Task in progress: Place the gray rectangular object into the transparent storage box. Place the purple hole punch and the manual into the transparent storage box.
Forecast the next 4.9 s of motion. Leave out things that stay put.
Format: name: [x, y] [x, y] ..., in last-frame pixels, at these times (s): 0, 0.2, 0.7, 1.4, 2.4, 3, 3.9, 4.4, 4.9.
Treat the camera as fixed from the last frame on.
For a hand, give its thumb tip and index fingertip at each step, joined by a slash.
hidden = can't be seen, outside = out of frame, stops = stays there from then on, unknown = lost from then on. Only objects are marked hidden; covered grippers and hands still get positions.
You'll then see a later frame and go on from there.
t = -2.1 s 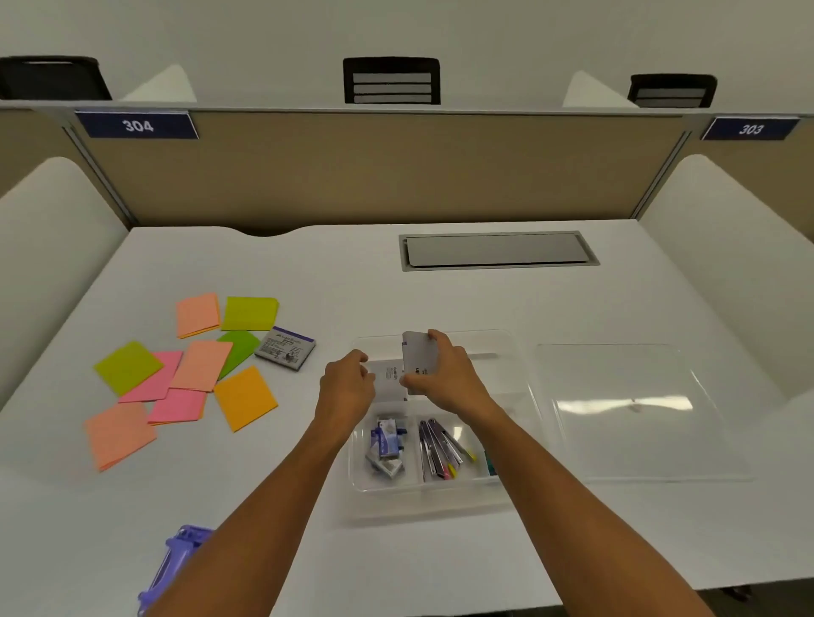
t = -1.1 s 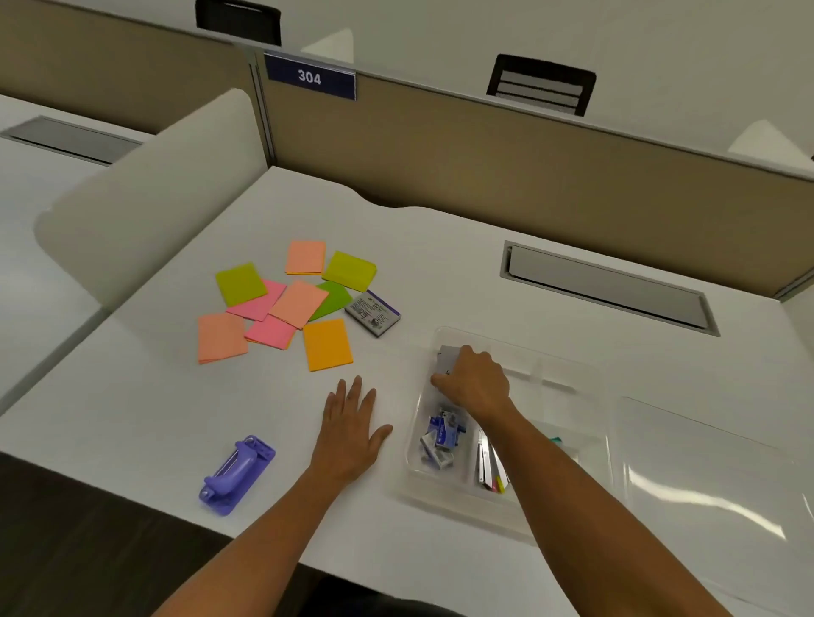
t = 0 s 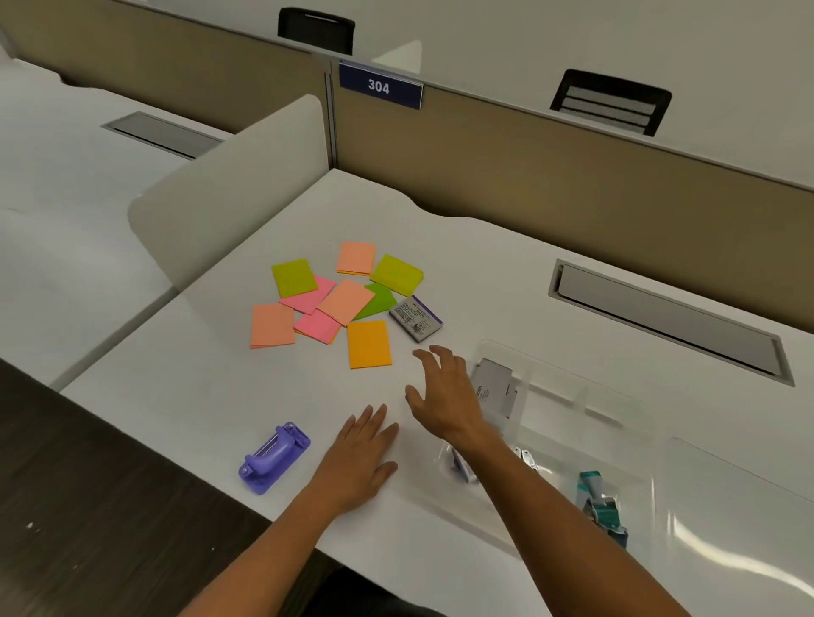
purple hole punch: [273, 457] [273, 457] [273, 457] [285, 437] [369, 403] [412, 394] [434, 397] [508, 414] [558, 414]
gray and purple printed manual: [416, 318] [416, 318] [416, 318] [415, 317] [506, 336] [513, 360] [490, 383] stops
left hand: [395, 456]/[394, 416] [384, 461]/[384, 423] [327, 446]/[302, 408] [306, 449]/[278, 423] [387, 413]/[367, 390] [428, 392]/[407, 365] [454, 398]/[432, 362] [525, 422]/[511, 375] [540, 425]/[516, 381]
right hand: [407, 384]/[417, 349] [398, 380]/[408, 345] [398, 356]/[418, 323] [415, 341]/[431, 317] [493, 358]/[524, 334] [497, 373]/[534, 365] [504, 384]/[507, 378] [516, 393]/[512, 384] [564, 401]/[573, 386]

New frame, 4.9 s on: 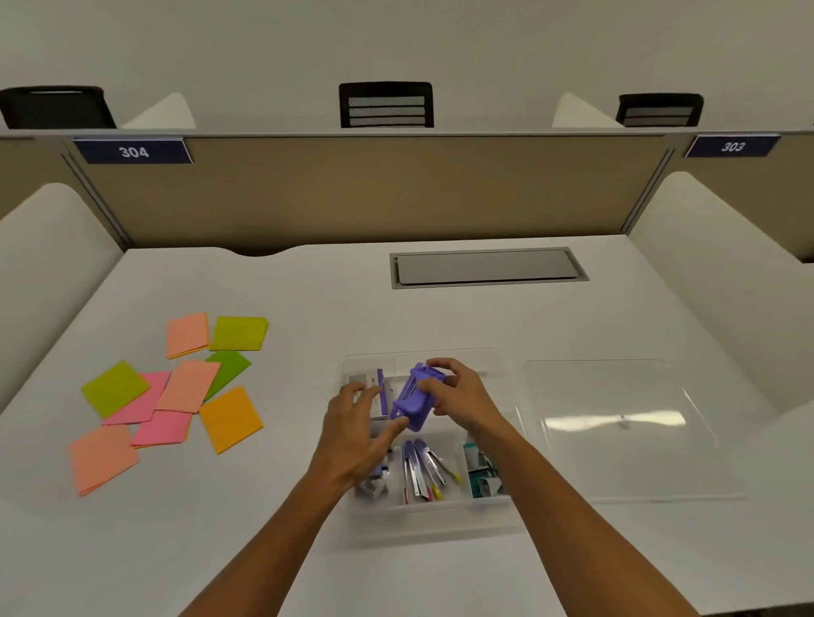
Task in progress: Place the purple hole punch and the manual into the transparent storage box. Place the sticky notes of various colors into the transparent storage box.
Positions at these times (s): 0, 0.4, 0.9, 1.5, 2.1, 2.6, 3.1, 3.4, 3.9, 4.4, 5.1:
purple hole punch: [418, 396] [436, 377] [417, 389] [416, 398] stops
orange sticky note pad: [230, 420] [230, 420] [230, 420] [230, 420] [230, 420] [230, 420] [230, 420] [230, 420] [225, 421] [235, 438] [280, 476]
peach sticky note pad: [103, 458] [103, 458] [103, 458] [103, 458] [103, 458] [103, 458] [103, 458] [103, 458] [102, 450] [125, 466] [165, 498]
left hand: [406, 415]/[377, 383] [398, 444]/[364, 398] [399, 443]/[366, 404] [398, 443]/[368, 405] [397, 451]/[367, 411] [335, 450]/[314, 415] [247, 460]/[226, 434] [205, 458]/[182, 438] [146, 451]/[98, 440] [147, 469]/[129, 469] [188, 499]/[102, 468]
right hand: [419, 381]/[424, 364] [432, 365]/[443, 346] [419, 382]/[418, 365] [413, 386]/[415, 361] [384, 387]/[380, 371] [343, 389]/[340, 368] [269, 402]/[264, 381] [235, 422]/[234, 394] [239, 442]/[223, 393] [237, 451]/[235, 414] [272, 501]/[284, 437]

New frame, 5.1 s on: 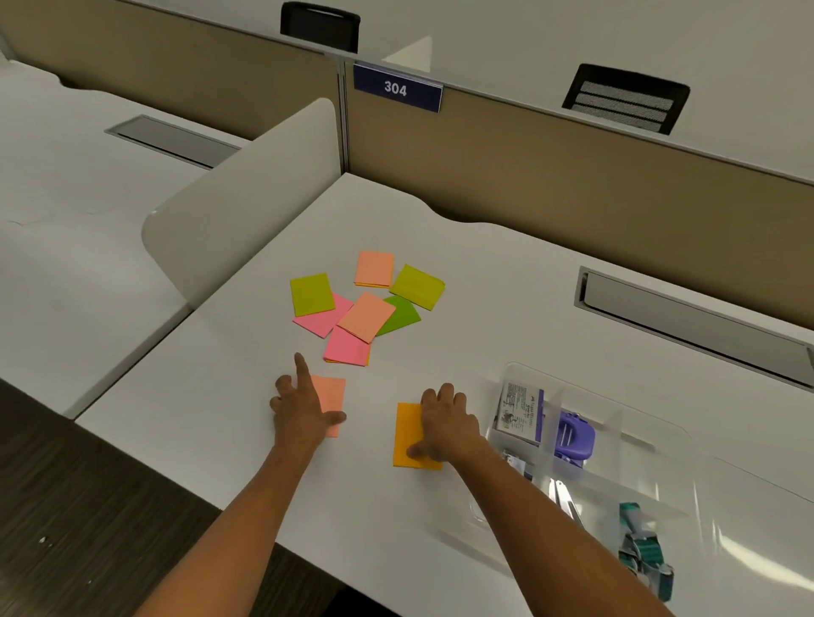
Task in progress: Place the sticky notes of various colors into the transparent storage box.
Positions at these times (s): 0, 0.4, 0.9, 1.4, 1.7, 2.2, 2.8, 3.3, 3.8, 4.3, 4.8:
orange sticky note pad: [416, 435] [416, 446] [445, 424] [609, 414] [664, 436] [639, 456] [641, 469] [641, 469] hidden hidden hidden
peach sticky note pad: [324, 403] [331, 413] [361, 424] [454, 396] [513, 393] [578, 415] [614, 436] [642, 453] [641, 460] [632, 462] [632, 462]
left hand: [343, 415]/[295, 357] [353, 431]/[301, 379] [355, 426]/[349, 391] [440, 400]/[448, 380] [501, 398]/[506, 375] [564, 423]/[571, 394] [606, 448]/[611, 415] [637, 467]/[638, 434] [636, 475]/[644, 445] [621, 447]/[621, 414] [535, 413]/[521, 367]
right hand: [406, 456]/[430, 402] [409, 468]/[427, 404] [452, 429]/[458, 390] [638, 412]/[637, 383] [686, 439]/[693, 405] [667, 462]/[663, 424] [692, 461]/[697, 429] [717, 485]/[725, 463] [707, 473]/[723, 456] [667, 444]/[681, 420] [572, 418]/[602, 378]

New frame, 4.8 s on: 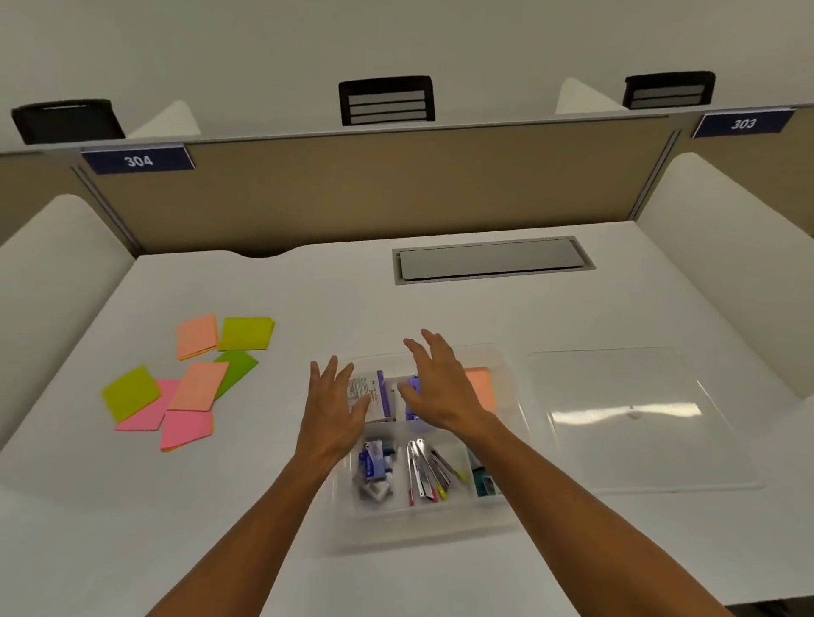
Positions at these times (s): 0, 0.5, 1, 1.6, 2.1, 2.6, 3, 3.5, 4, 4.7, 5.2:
peach sticky note pad: [198, 385] [198, 385] [198, 385] [206, 390] [232, 396] [250, 425] [254, 446] [249, 454] [273, 442] [394, 386] [475, 367]
pink sticky note pad: [186, 427] [186, 427] [188, 423] [202, 431] [208, 428] [199, 440] [203, 453] [191, 456] [210, 449] [339, 376] [416, 369]
green sticky note pad: [235, 369] [235, 369] [235, 369] [237, 360] [257, 365] [277, 391] [273, 404] [271, 420] stops
left hand: [369, 393]/[345, 360] [290, 406]/[258, 387] [230, 428]/[197, 414] [227, 438]/[206, 436] [217, 442]/[199, 435] [216, 456]/[162, 436] [212, 474]/[171, 467] [197, 475]/[169, 473] [199, 453]/[189, 458] [328, 375]/[328, 367] [401, 364]/[411, 374]
right hand: [396, 382]/[408, 337] [310, 393]/[332, 343] [270, 399]/[285, 354] [227, 402]/[229, 365] [238, 410]/[243, 383] [253, 446]/[267, 413] [260, 467]/[268, 415] [268, 456]/[264, 423] [282, 432]/[280, 413] [409, 378]/[407, 364] [502, 367]/[493, 351]

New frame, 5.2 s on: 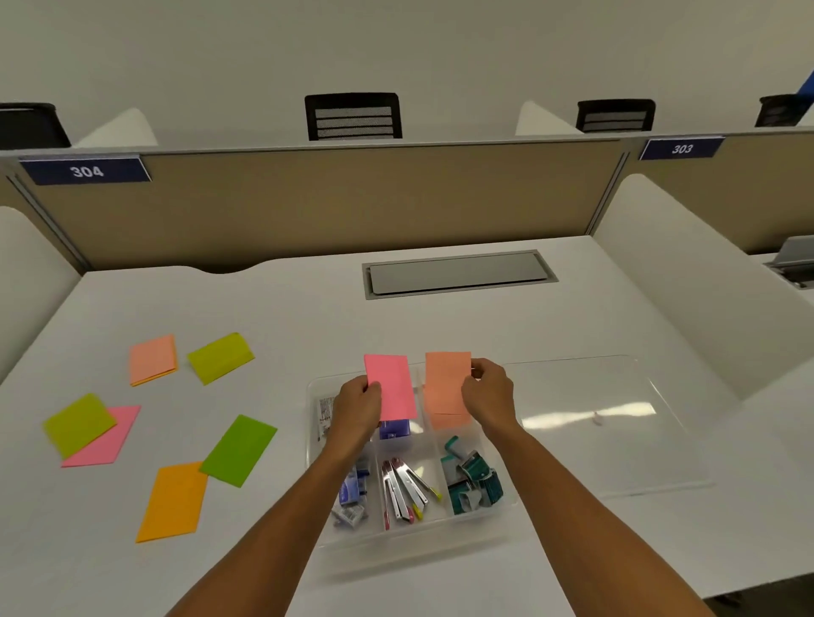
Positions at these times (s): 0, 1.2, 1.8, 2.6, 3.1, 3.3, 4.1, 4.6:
pink sticky note pad: [389, 387] [451, 396] [441, 409] stops
green sticky note pad: [239, 450] [239, 450] [239, 450] [239, 450] [239, 450] [232, 453] [237, 455] [248, 465]
orange sticky note pad: [173, 501] [173, 501] [173, 501] [173, 501] [157, 497] [173, 490] stops
left hand: [374, 382]/[384, 392] [446, 397]/[438, 386] [448, 406]/[432, 389] [315, 436]/[305, 417] [225, 492]/[194, 471] [216, 500]/[160, 482] [201, 523]/[154, 492] [200, 528]/[138, 499]
right hand: [474, 381]/[465, 365] [494, 395]/[483, 374] [478, 389]/[472, 372] [340, 419]/[340, 376] [255, 457]/[248, 415] [247, 468]/[244, 425] [224, 496]/[248, 421] [233, 516]/[267, 427]

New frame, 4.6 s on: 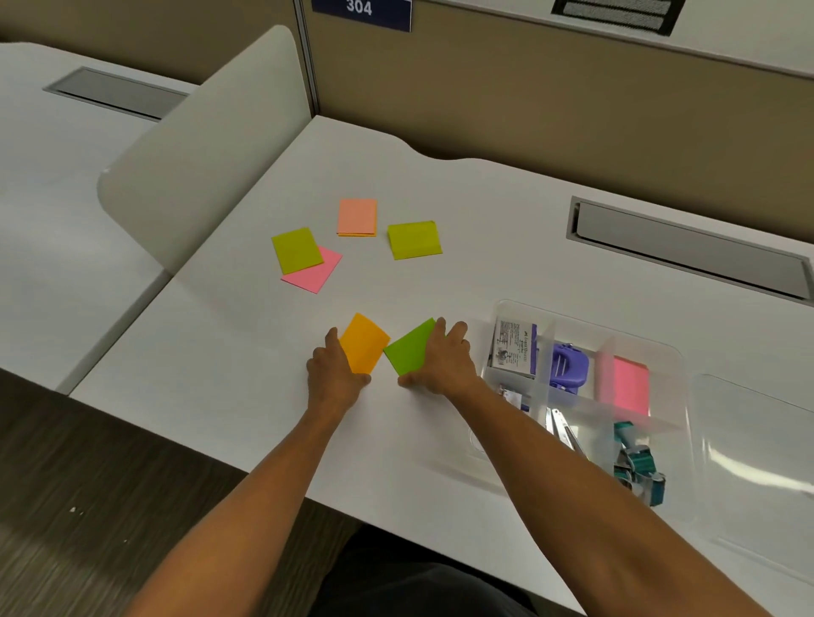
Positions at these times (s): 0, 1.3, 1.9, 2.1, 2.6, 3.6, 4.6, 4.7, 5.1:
green sticky note pad: [413, 347] [565, 331] [657, 375] [653, 381] [627, 382] hidden hidden hidden hidden
orange sticky note pad: [362, 343] [450, 322] [525, 327] [554, 334] [595, 354] [621, 382] [631, 385] stops
left hand: [370, 379]/[331, 333] [434, 327]/[438, 339] [518, 333]/[516, 326] [546, 337]/[547, 335] [595, 365]/[599, 353] [644, 392]/[634, 377] [581, 349]/[557, 315] [556, 345]/[533, 309] [446, 330]/[421, 298]
right hand: [397, 383]/[442, 323] [599, 324]/[605, 299] [695, 368]/[698, 343] [686, 373]/[695, 348] [662, 378]/[661, 360] [697, 379]/[695, 360] [589, 345]/[606, 307] [563, 344]/[592, 300] [489, 331]/[526, 280]

